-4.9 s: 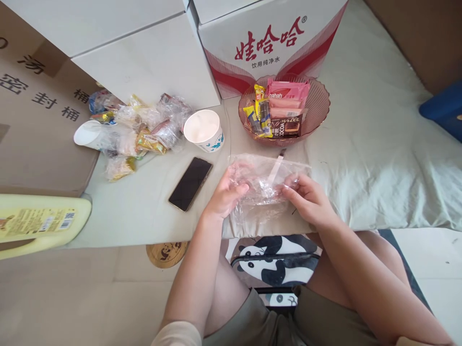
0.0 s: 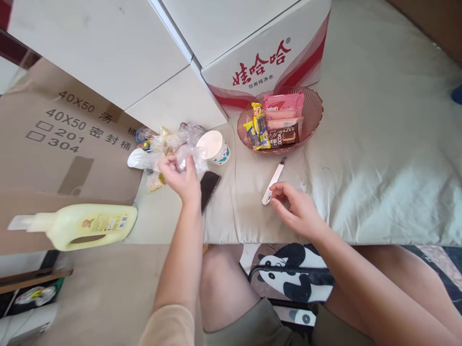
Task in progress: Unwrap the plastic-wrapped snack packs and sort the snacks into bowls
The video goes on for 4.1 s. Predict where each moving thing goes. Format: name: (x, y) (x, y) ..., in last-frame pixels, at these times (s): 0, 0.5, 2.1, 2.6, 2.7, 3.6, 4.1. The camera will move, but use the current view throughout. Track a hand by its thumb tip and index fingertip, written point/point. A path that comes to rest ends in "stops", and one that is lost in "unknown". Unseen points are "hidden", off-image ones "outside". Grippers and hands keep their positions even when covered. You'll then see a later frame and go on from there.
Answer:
clear plastic bag: hidden hidden (156, 142) (251, 191) (256, 190) (253, 203) (255, 200)
dark and red snack packets: hidden hidden (183, 152) (256, 201) (260, 201) (254, 205) (256, 203)
left hand: (189, 156)/(177, 158) (218, 151)/(222, 150) (154, 127)/(169, 133) (247, 190)/(240, 186) (252, 194)/(246, 182) (240, 196)/(237, 192) (246, 206)/(247, 191)
right hand: (271, 200)/(269, 194) (274, 198)/(269, 200) (271, 201)/(267, 203) (269, 204)/(268, 193) (268, 205)/(269, 185) (268, 202)/(262, 182) (256, 200)/(267, 185)

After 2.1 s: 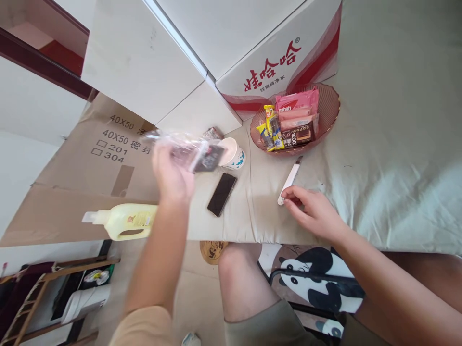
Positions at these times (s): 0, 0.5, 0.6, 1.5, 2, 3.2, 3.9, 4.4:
clear plastic bag: (180, 150) (267, 190) (271, 190) (268, 202) (270, 199) (293, 201) (285, 192) (279, 176)
dark and red snack packets: (202, 157) (272, 200) (275, 201) (269, 205) (271, 202) (293, 212) (286, 204) (279, 190)
left hand: (178, 138)/(190, 141) (262, 190)/(256, 186) (268, 193)/(261, 182) (255, 196)/(252, 192) (261, 205)/(262, 191) (289, 196)/(289, 185) (273, 182)/(273, 177) unknown
right hand: (286, 200)/(283, 202) (285, 203)/(283, 192) (283, 204)/(283, 184) (283, 202)/(278, 181) (271, 199)/(282, 184) (299, 189)/(299, 189) (306, 197)/(294, 177) (288, 200)/(288, 200)

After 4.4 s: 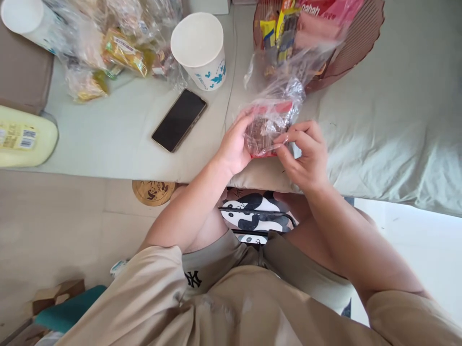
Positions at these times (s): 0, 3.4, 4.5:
clear plastic bag: (276, 111) hidden (253, 133)
dark and red snack packets: (267, 130) hidden (269, 142)
white utility knife: hidden (307, 121) (318, 127)
right hand: (275, 143)/(271, 144) (308, 144)/(308, 118) (281, 167)/(266, 153)

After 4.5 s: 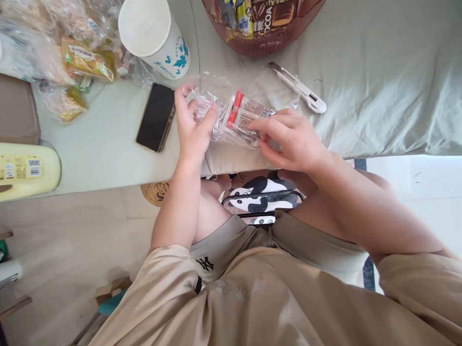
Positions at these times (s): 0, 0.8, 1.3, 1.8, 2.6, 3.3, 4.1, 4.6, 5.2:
clear plastic bag: (224, 113) (232, 133) (232, 107) (229, 99) (232, 102) (217, 102) (238, 97) (228, 107) (238, 120)
dark and red snack packets: (249, 119) (246, 118) (268, 104) (268, 71) outside stops
left hand: (216, 102)/(198, 87) (232, 126)/(223, 117) (218, 104)/(211, 103) (205, 103)/(193, 97) (213, 96)/(204, 91) (180, 98)/(160, 88) (198, 109)/(194, 107) (152, 87)/(149, 102) (199, 126)/(197, 128)
right hand: (260, 143)/(242, 131) (254, 139)/(245, 112) (260, 124)/(263, 91) unknown

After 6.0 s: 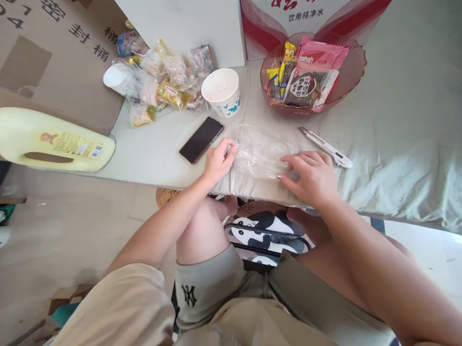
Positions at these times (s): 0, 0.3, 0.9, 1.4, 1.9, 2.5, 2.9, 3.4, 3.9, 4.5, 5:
clear plastic bag: (261, 157) (264, 152) (267, 156) (258, 154) (268, 193) (273, 168) (269, 174) (262, 173) (261, 175) stops
right hand: (280, 172)/(283, 166) (299, 146)/(299, 160) (299, 169)/(283, 152) (293, 170)/(286, 154) (264, 181)/(262, 166) (279, 161)/(282, 158) (286, 160)/(287, 162) (297, 150)/(289, 165) (286, 156)/(286, 165) (281, 160)/(280, 169) (282, 161)/(280, 163)

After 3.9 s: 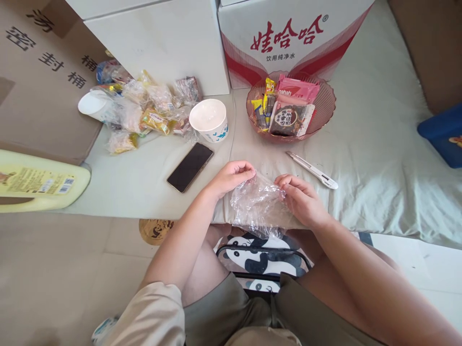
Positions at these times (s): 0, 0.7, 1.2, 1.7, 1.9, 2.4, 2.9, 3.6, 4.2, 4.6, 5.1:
clear plastic bag: (258, 204) (257, 204) (257, 205) (258, 201) (261, 201) (261, 200) (264, 198) (269, 195) (269, 202) stops
left hand: (260, 174)/(254, 177) (259, 174)/(254, 176) (260, 174)/(254, 176) (261, 181)/(256, 167) (265, 184)/(261, 168) (263, 173)/(255, 173) (262, 167)/(254, 169) (267, 171)/(256, 173) (269, 177)/(254, 177) stops
right hand: (282, 184)/(281, 193) (277, 188)/(276, 195) (277, 188)/(274, 189) (280, 188)/(273, 180) (270, 195)/(272, 183) (273, 190)/(275, 176) (286, 180)/(278, 171) (289, 177)/(285, 167) (284, 185)/(281, 174) (276, 187)/(278, 174) (276, 187)/(277, 176)

